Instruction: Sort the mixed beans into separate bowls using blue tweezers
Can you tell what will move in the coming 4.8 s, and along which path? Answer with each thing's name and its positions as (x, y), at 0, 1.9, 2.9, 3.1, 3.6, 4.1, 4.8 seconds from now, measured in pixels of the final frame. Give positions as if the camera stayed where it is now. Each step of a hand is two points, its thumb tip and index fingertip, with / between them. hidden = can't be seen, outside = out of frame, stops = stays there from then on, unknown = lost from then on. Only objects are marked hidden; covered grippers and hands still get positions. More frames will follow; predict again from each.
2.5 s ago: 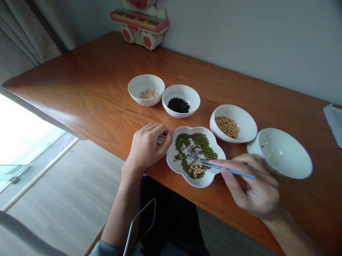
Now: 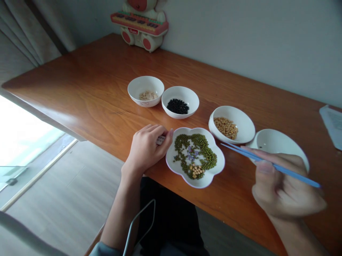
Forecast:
blue tweezers: (271, 165) (264, 170) (237, 175) (294, 174) (239, 171) (230, 171) (305, 175)
left hand: (172, 132)/(164, 143) (172, 132)/(163, 143) (172, 132)/(164, 143) (172, 132)/(164, 143) (172, 132)/(163, 144) (172, 132)/(164, 143) (169, 131)/(166, 136)
right hand: (253, 162)/(256, 148) (244, 167)/(245, 154) (229, 175)/(222, 165) (274, 169)/(291, 163) (234, 169)/(228, 163) (226, 171)/(219, 166) (271, 161)/(289, 153)

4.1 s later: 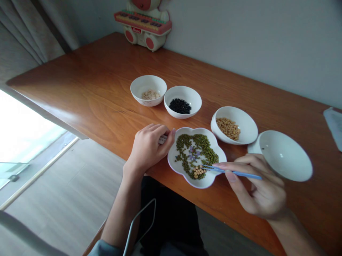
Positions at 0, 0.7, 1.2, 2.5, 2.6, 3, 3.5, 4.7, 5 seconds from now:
blue tweezers: (232, 172) (309, 177) (262, 166) (238, 174) (237, 173) (302, 169) (277, 179) (229, 194) (226, 193)
left hand: (174, 132)/(166, 143) (171, 131)/(168, 136) (167, 132)/(164, 133) (167, 137)/(165, 136) (168, 137)/(166, 136) stops
right hand: (228, 171)/(221, 167) (274, 163)/(293, 155) (254, 165)/(255, 158) (234, 177)/(228, 173) (233, 176)/(227, 172) (273, 166)/(280, 154) (267, 180)/(266, 165) (224, 196)/(217, 188) (219, 194)/(213, 187)

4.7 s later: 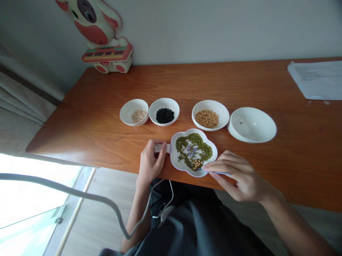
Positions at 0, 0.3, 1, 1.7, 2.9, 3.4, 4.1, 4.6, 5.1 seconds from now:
blue tweezers: (216, 171) (214, 172) (214, 172) (213, 170) (211, 165) (206, 159) (205, 160) (207, 157) (221, 154)
right hand: (214, 174)/(205, 171) (211, 174)/(203, 171) (213, 173)/(205, 170) (213, 171)/(205, 169) (208, 166)/(199, 162) (207, 162)/(197, 157) (206, 161)/(197, 156) (207, 159)/(200, 156) (219, 155)/(212, 150)

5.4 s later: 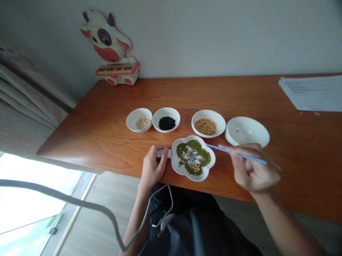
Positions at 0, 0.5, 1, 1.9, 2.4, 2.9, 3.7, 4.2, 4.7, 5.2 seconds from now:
blue tweezers: (237, 154) (244, 143) (223, 172) (215, 169) (215, 167) (244, 131) (225, 171) (217, 175) (214, 175) (213, 175)
right hand: (231, 154)/(226, 147) (239, 148)/(235, 140) (222, 175)/(215, 169) (216, 172)/(209, 169) (217, 170)/(209, 167) (241, 135)/(238, 126) (225, 174)/(217, 168) (216, 178)/(208, 173) (215, 178)/(206, 174) (214, 178)/(205, 174)

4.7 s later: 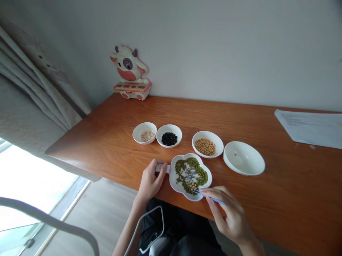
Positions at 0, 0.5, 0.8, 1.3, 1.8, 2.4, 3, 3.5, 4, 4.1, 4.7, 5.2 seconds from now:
blue tweezers: (210, 197) (208, 197) (206, 196) (206, 197) (205, 197) (207, 196) (216, 195) (232, 170) (211, 193) (209, 191) (210, 191) (232, 167)
right hand: (210, 200)/(202, 194) (209, 199)/(201, 194) (207, 200)/(199, 193) (207, 200)/(199, 194) (206, 200)/(199, 192) (206, 198)/(199, 192) (214, 196)/(208, 190) (227, 171)/(225, 163) (209, 194)/(203, 189) (208, 195)/(202, 189) (210, 193)/(203, 187) (228, 170)/(225, 161)

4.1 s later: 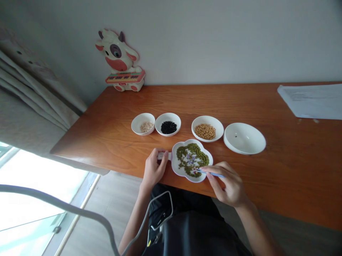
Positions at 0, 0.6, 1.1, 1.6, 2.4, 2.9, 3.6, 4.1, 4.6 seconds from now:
blue tweezers: (210, 173) (211, 173) (232, 148) (215, 179) (213, 177) (213, 176) (215, 175) (211, 174) (242, 171)
right hand: (210, 176)/(203, 171) (211, 174)/(204, 169) (228, 151)/(225, 142) (214, 180)/(207, 174) (212, 179)/(205, 174) (212, 179)/(204, 175) (215, 178)/(207, 173) (211, 177)/(203, 172) (233, 167)/(230, 160)

